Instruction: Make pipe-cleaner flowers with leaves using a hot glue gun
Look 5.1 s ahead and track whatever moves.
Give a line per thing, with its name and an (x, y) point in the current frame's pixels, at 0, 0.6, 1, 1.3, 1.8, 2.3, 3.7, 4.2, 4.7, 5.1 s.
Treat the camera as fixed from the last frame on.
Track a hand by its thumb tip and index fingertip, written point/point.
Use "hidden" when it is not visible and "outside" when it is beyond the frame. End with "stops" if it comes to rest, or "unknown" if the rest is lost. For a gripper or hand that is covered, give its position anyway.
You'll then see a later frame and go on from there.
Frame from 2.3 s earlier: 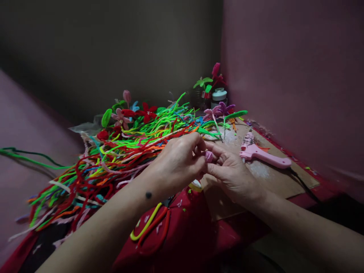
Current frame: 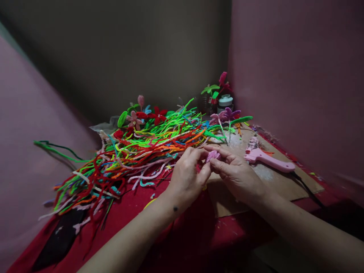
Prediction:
pink pipe-cleaner tulip: (213, 156) (212, 158) (212, 159) (212, 158) (212, 161) (212, 161) (214, 142) (214, 141) (204, 135) (196, 133)
yellow lighter: hidden hidden hidden hidden (200, 184) (197, 181) (217, 188) (215, 189) (209, 183) (198, 176)
left hand: (209, 162)/(211, 158) (207, 165)/(211, 162) (207, 166)/(211, 162) (206, 167)/(211, 159) (198, 175)/(195, 168) (194, 185)/(192, 179) (198, 169)/(195, 173) (198, 169)/(192, 175) (191, 166)/(190, 174) (186, 163)/(184, 170)
right hand: (210, 160)/(205, 148) (208, 162)/(202, 147) (209, 163)/(202, 147) (209, 165)/(204, 146) (208, 169)/(208, 146) (208, 169)/(208, 146) (200, 173)/(196, 176) (199, 171)/(199, 172) (190, 168)/(191, 163) (182, 159)/(184, 156)

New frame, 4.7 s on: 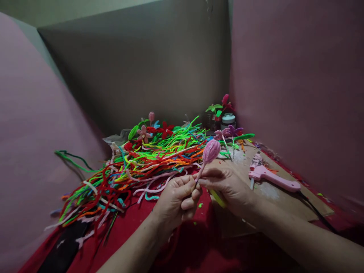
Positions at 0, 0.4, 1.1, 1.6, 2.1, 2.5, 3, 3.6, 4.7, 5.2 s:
pink pipe-cleaner tulip: (211, 152) (204, 149) (205, 151) (198, 150) (201, 153) (200, 151) (201, 153) (202, 155) (202, 154) (205, 154)
yellow lighter: (217, 198) (206, 190) (203, 188) (204, 191) (202, 192) (203, 192) (201, 193) (205, 191) stops
left hand: (200, 181)/(197, 189) (195, 177)/(192, 183) (193, 178)/(194, 182) (190, 180)/(192, 185) (191, 182)/(194, 184) (190, 178)/(189, 187) (193, 184)/(194, 188) (189, 181)/(189, 186) (193, 180)/(194, 188) (196, 184)/(197, 191)
right hand: (198, 182)/(199, 178) (192, 173)/(193, 170) (191, 175)/(192, 172) (190, 181)/(190, 179) (190, 180)/(191, 175) (192, 180)/(189, 177) (191, 179)/(192, 177) (191, 181)/(191, 176) (192, 182)/(193, 178) (193, 180)/(195, 179)

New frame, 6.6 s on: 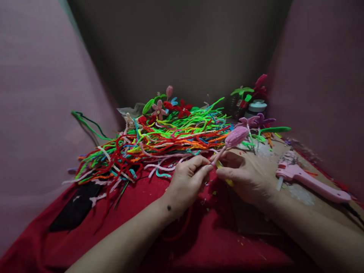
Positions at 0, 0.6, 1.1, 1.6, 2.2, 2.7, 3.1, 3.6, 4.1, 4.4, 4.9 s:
pink pipe-cleaner tulip: (236, 137) (239, 135) (324, 126) (341, 157) (329, 152) (273, 141) (252, 148) (236, 141) (234, 137) (237, 139) (233, 140)
green pipe-cleaner leaf: (248, 144) (248, 144) (248, 144) (243, 133) (255, 126) (229, 143) (217, 150) (214, 151) (214, 145) (218, 145) (214, 144)
yellow lighter: (228, 180) (233, 181) (264, 152) (294, 180) (280, 193) (267, 204) (238, 203) (232, 197) (229, 187) (226, 184) (224, 186)
left hand: (213, 166)/(213, 174) (217, 171)/(219, 178) (231, 150)/(233, 151) (252, 141)/(254, 137) (251, 152)/(246, 120) (232, 168)/(225, 173) (213, 177)/(210, 182) (215, 176)/(213, 179) (215, 168)/(216, 181) (217, 168)/(216, 180) (210, 178)/(214, 177)
right hand: (215, 171)/(217, 164) (220, 171)/(219, 166) (256, 169)/(261, 167) (305, 199)/(306, 196) (288, 188)/(288, 185) (241, 182)/(239, 176) (220, 183)/(225, 180) (213, 181)/(212, 178) (214, 170)/(210, 178) (215, 168)/(213, 177) (211, 169)/(208, 169)

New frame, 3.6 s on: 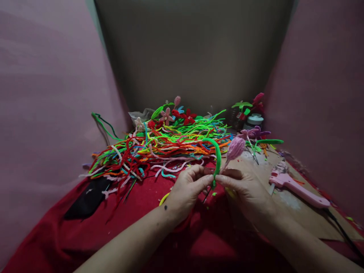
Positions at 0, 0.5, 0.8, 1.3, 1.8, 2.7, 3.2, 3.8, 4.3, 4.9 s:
pink pipe-cleaner tulip: (235, 149) (234, 145) (236, 147) (233, 147) (238, 148) (244, 150) (236, 147) (240, 144) (239, 143) (239, 140)
green pipe-cleaner leaf: (218, 155) (218, 151) (220, 151) (218, 150) (219, 152) (242, 168) (243, 163) (247, 157) stops
yellow lighter: (230, 193) (228, 185) (226, 183) (224, 185) (220, 179) (213, 168) (219, 183) hidden hidden hidden
left hand: (217, 176)/(215, 179) (217, 170)/(218, 181) (219, 169)/(218, 180) (212, 179)/(216, 178) (213, 175)/(213, 180) (215, 180)/(216, 183) (209, 176)/(212, 180) (217, 180)/(215, 187) (215, 177)/(216, 183) (216, 176)/(218, 183)
right hand: (216, 179)/(215, 177) (217, 170)/(213, 177) (218, 170)/(215, 177) (213, 170)/(211, 170) (214, 174)/(214, 170) (214, 178)/(213, 173) (211, 172)/(209, 167) (220, 177)/(212, 170) (216, 173)/(216, 168) (218, 173)/(219, 163)

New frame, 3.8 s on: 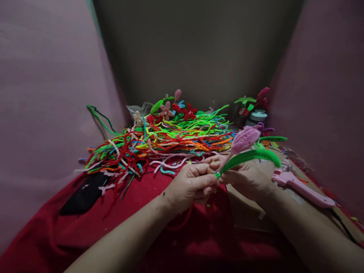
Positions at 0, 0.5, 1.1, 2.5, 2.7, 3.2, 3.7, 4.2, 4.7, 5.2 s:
pink pipe-cleaner tulip: (245, 140) (244, 139) (244, 136) (243, 146) (239, 142) (242, 146) (238, 146) (235, 140) (233, 136) (223, 122)
green pipe-cleaner leaf: (252, 155) (252, 153) (253, 155) (225, 153) (223, 145) (220, 142) (223, 140) (220, 140) (232, 150) (228, 136)
left hand: (219, 178)/(217, 185) (217, 174)/(217, 181) (218, 173)/(220, 181) (208, 173)/(213, 175) (208, 170)/(211, 174) (211, 177)/(209, 181) (207, 172)/(211, 171) (209, 167)/(206, 176) (215, 171)/(216, 178) (208, 153)/(209, 160)
right hand: (223, 175)/(214, 167) (218, 170)/(218, 165) (220, 171)/(221, 161) (212, 170)/(212, 165) (209, 173)/(210, 166) (213, 177)/(206, 168) (210, 168)/(208, 163) (210, 166)/(205, 160) (214, 167)/(210, 159) (207, 151)/(206, 154)

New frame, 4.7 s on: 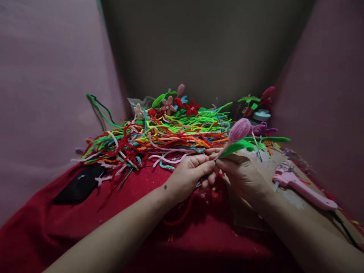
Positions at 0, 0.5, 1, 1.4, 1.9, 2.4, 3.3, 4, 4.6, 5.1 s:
pink pipe-cleaner tulip: (239, 131) (228, 117) (226, 118) (233, 121) (231, 120) (235, 123) (235, 123) (232, 122) (225, 119) (231, 122)
green pipe-cleaner leaf: (237, 146) (233, 131) (231, 127) (228, 132) (220, 125) (222, 125) (222, 135) (225, 138) (230, 127) (230, 133)
left hand: (218, 167)/(218, 174) (212, 148)/(211, 155) (212, 151)/(213, 152) (213, 156)/(211, 161) (213, 151)/(208, 158) (214, 156)/(213, 160) (213, 152)/(212, 157) (214, 153)/(211, 162) (213, 154)/(212, 158) (211, 158)/(211, 160)
right hand: (216, 162)/(213, 154) (210, 145)/(209, 149) (212, 151)/(207, 147) (212, 150)/(211, 149) (212, 152)/(212, 151) (215, 153)/(214, 153) (215, 154)/(211, 149) (211, 152)/(208, 155) (211, 154)/(207, 153) (211, 151)/(208, 150)

